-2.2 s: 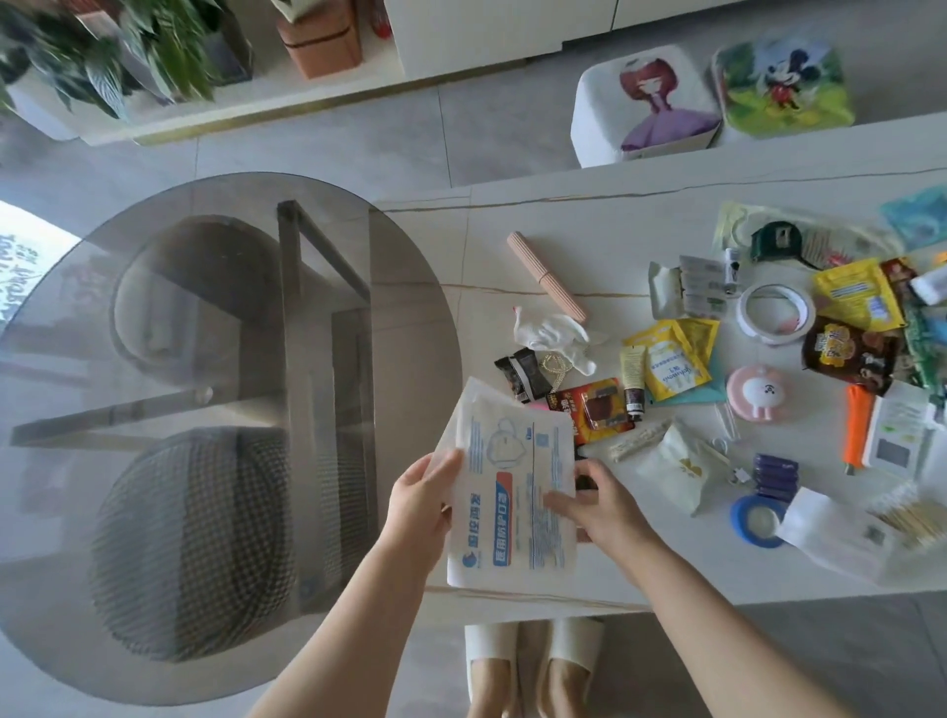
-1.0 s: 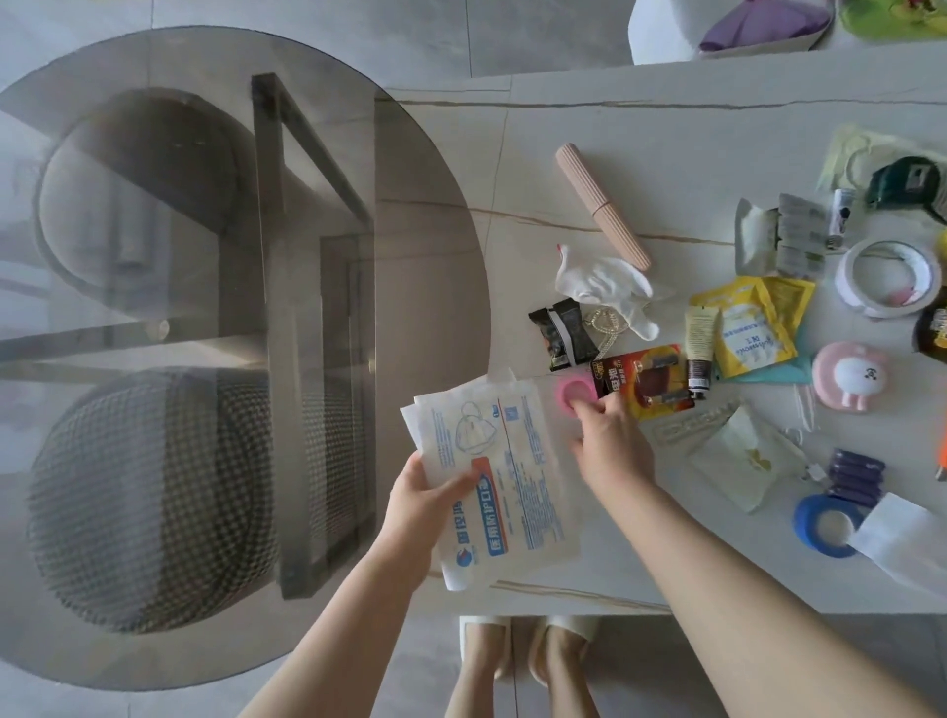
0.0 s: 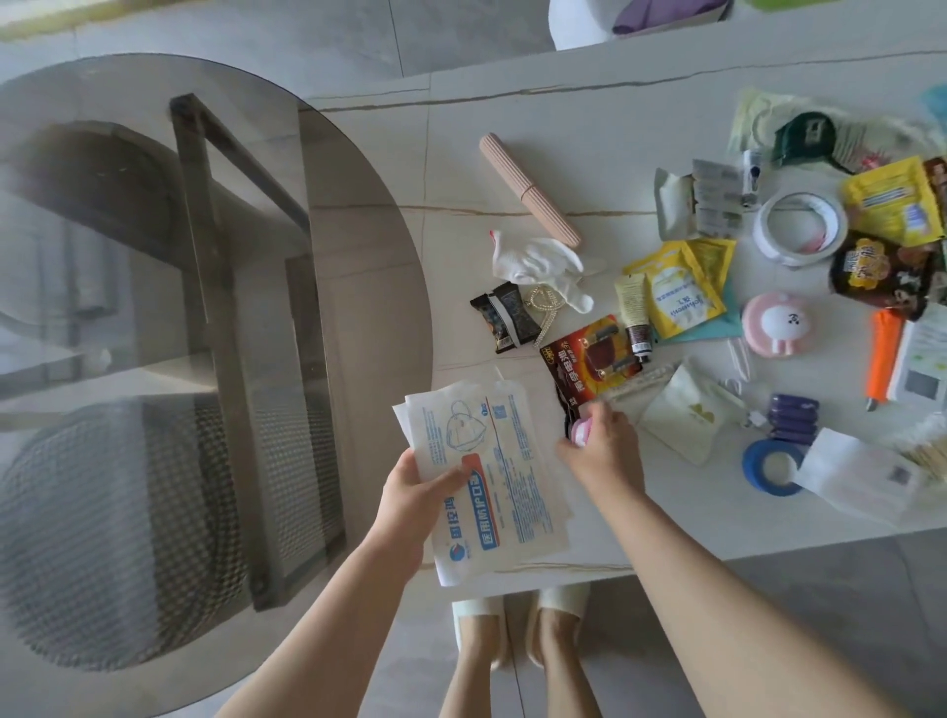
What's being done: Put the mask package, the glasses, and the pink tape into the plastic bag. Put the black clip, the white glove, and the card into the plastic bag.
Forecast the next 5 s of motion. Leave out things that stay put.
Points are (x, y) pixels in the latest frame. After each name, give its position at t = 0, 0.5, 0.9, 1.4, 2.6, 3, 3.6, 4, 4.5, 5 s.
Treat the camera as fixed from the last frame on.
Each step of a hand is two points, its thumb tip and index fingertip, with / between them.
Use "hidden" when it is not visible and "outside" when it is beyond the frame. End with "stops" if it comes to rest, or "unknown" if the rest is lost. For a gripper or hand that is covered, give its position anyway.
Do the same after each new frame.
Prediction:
white and blue mask package: (485, 477) (534, 491) (817, 570) outside outside outside outside outside stops
black glasses: (571, 420) (654, 491) outside hidden outside outside outside outside outside hidden
small pink tape roll: (582, 432) (747, 556) outside hidden outside outside outside outside outside hidden
left hand: (472, 469)/(456, 452) (540, 482)/(507, 460) outside/(935, 584) unknown
right hand: (561, 441)/(585, 416) (658, 533)/(640, 502) outside unknown

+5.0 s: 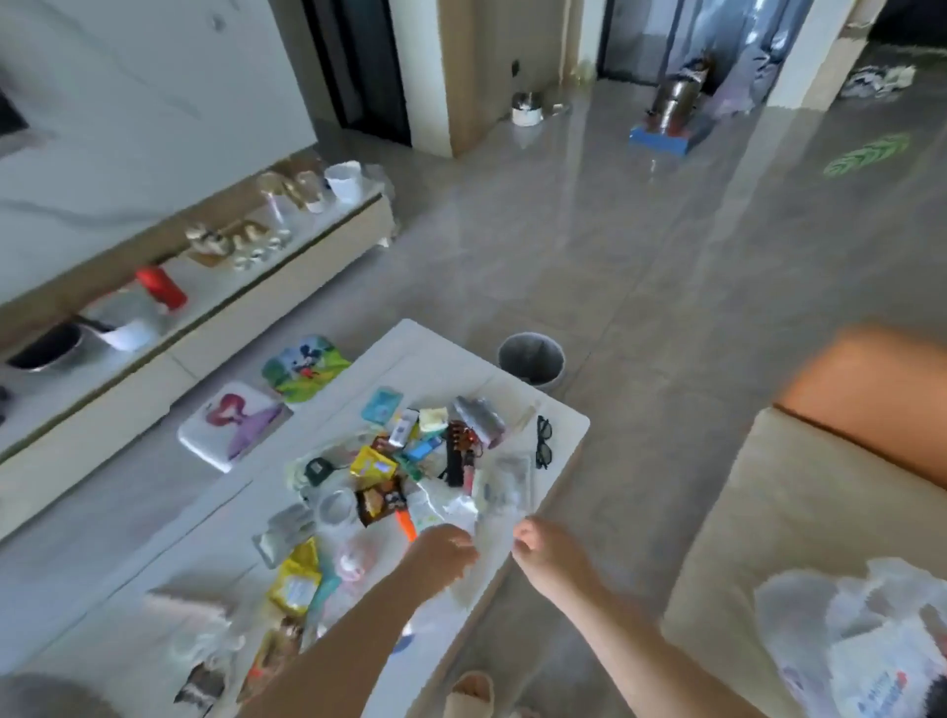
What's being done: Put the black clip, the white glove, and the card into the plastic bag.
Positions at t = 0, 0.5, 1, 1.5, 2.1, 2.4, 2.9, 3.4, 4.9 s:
black packet with white clip: (201, 685) (201, 685) (201, 685) (201, 685) (204, 678) (192, 687) (223, 654) (232, 669) (197, 659)
white glove: (207, 644) (207, 644) (207, 644) (207, 644) (204, 635) (210, 635) (254, 605) (287, 581) (268, 644)
cream tube with dark end: hidden hidden (284, 613) (284, 613) (284, 613) (284, 613) (284, 613) (284, 613) (263, 605)
left hand: (477, 557)/(473, 545) outside outside outside/(181, 714) (200, 679)/(174, 686) (194, 682)/(176, 698) (219, 649)/(213, 656) (224, 666)/(210, 669) (181, 662)/(184, 655)
right hand: (516, 532)/(515, 531) (364, 632)/(372, 649) outside (229, 679)/(238, 670) (221, 647)/(206, 628) (220, 640)/(223, 630) (255, 598)/(259, 595) (289, 595)/(288, 585) (261, 610)/(261, 604)

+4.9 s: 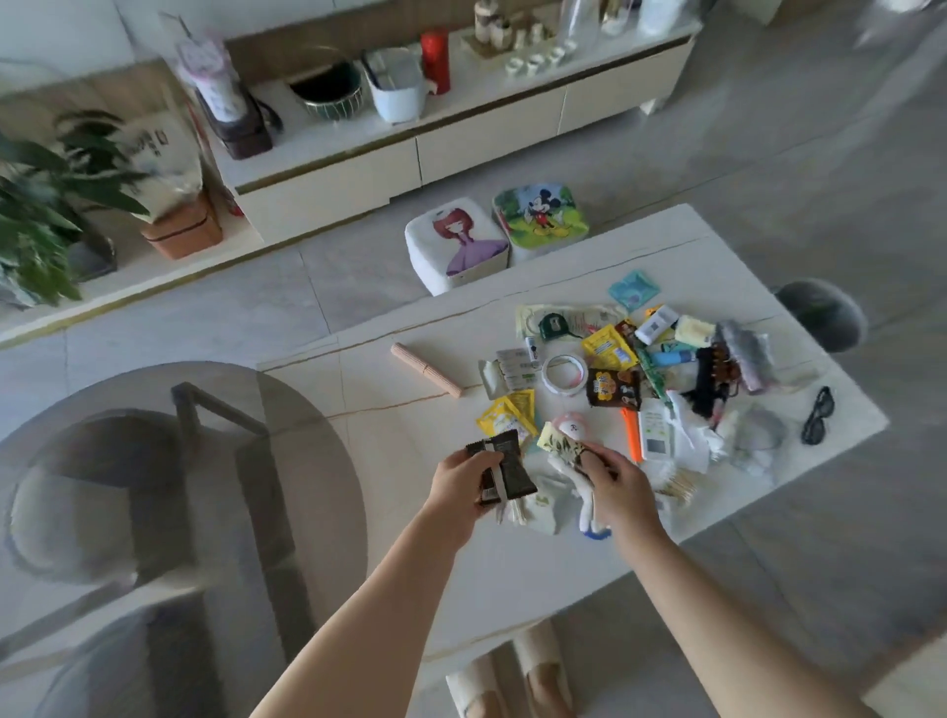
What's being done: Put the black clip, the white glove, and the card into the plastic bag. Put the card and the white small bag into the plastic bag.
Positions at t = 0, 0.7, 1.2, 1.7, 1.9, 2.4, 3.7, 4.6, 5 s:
black packet with white clip: (500, 466) (913, 534) outside outside outside outside outside hidden hidden
white glove: (580, 491) outside outside outside outside outside outside outside outside
cream tube with dark end: (570, 449) outside outside outside outside outside hidden hidden hidden
left hand: (499, 464)/(498, 458) outside outside outside outside outside outside outside outside
right hand: (586, 455)/(576, 448) outside outside outside outside outside outside outside outside

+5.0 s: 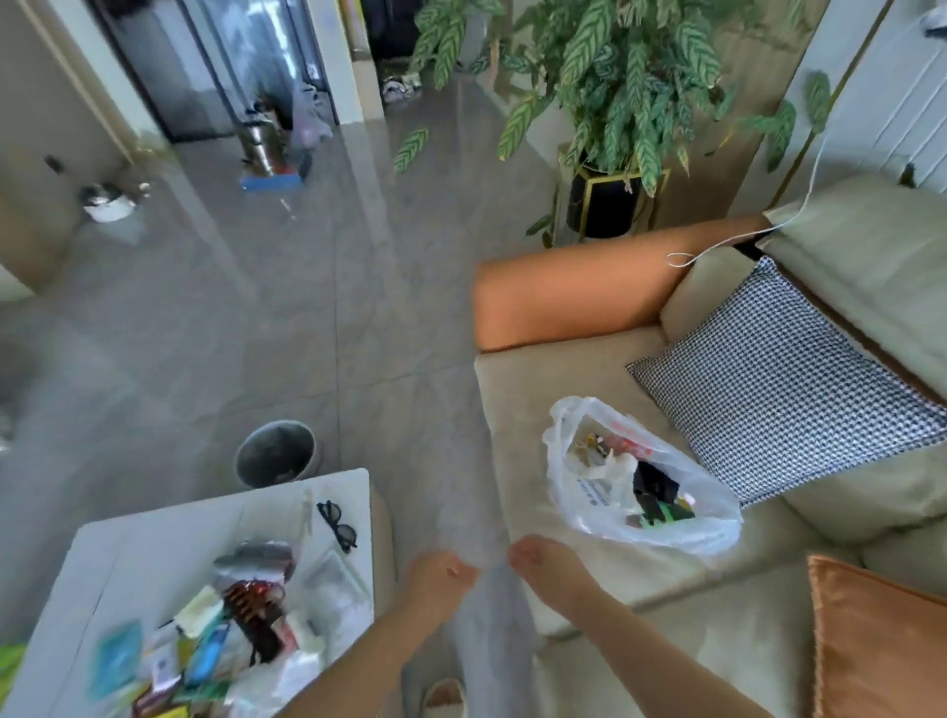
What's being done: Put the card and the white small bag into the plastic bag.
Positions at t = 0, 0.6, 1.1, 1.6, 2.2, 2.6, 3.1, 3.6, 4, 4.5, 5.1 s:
left hand: (474, 565)/(473, 581) outside outside outside outside outside outside outside outside outside outside
right hand: (511, 557)/(507, 567) outside outside outside outside outside outside outside outside outside outside

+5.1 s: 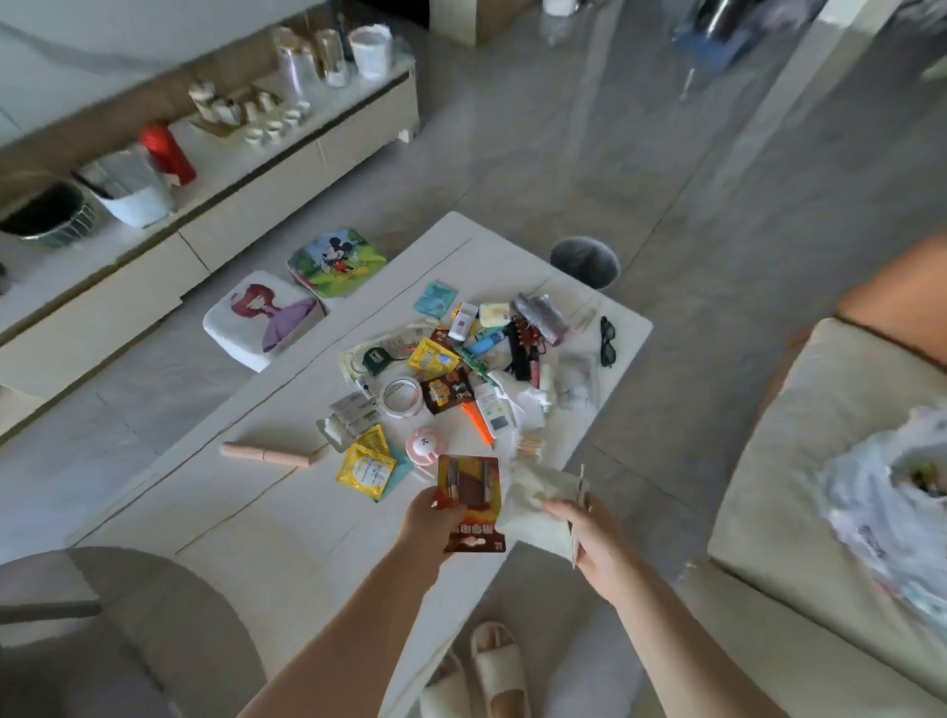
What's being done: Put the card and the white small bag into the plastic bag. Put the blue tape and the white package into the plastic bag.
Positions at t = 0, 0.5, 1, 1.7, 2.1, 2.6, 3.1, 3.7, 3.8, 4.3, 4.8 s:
red and orange battery card: (471, 503) (678, 468) (871, 451) outside (924, 482) (939, 487) stops
small whitish-green pouch: (539, 508) (766, 507) outside outside outside (939, 532) stops
thin wrapped stick packet: (579, 515) (839, 555) (942, 572) outside outside hidden hidden hidden hidden hidden hidden
left hand: (465, 514)/(462, 490) (688, 501)/(709, 466) (920, 462)/(923, 449) outside outside outside (932, 524)/(925, 527) (615, 500)/(605, 507) (579, 507)/(572, 518) (445, 538)/(444, 547) (470, 516)/(457, 507)
right hand: (539, 509)/(541, 490) (798, 512)/(789, 494) outside outside outside outside outside (669, 476)/(656, 478) (630, 471)/(619, 476) (511, 487)/(515, 486) (510, 509)/(498, 475)

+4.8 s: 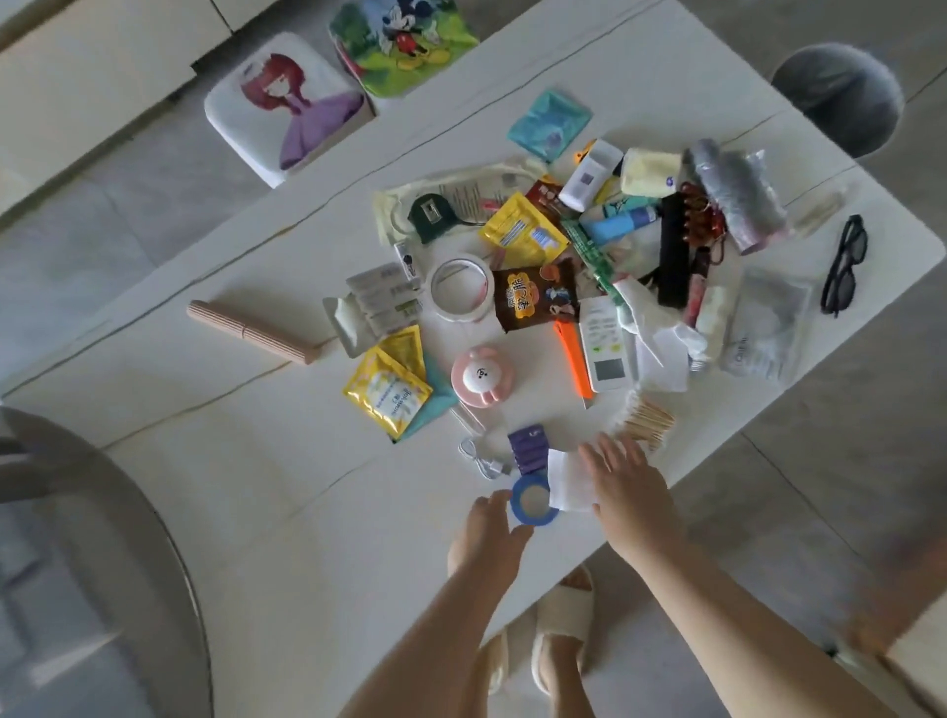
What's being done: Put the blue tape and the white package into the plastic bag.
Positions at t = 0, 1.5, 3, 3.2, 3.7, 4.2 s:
blue tape roll: (534, 500) (480, 474) outside hidden hidden hidden
white package with barcode: (580, 480) (537, 466) outside hidden hidden hidden
left hand: (530, 519)/(513, 490) (480, 467)/(454, 440) outside unknown
right hand: (598, 521)/(590, 459) (532, 494)/(543, 451) unknown

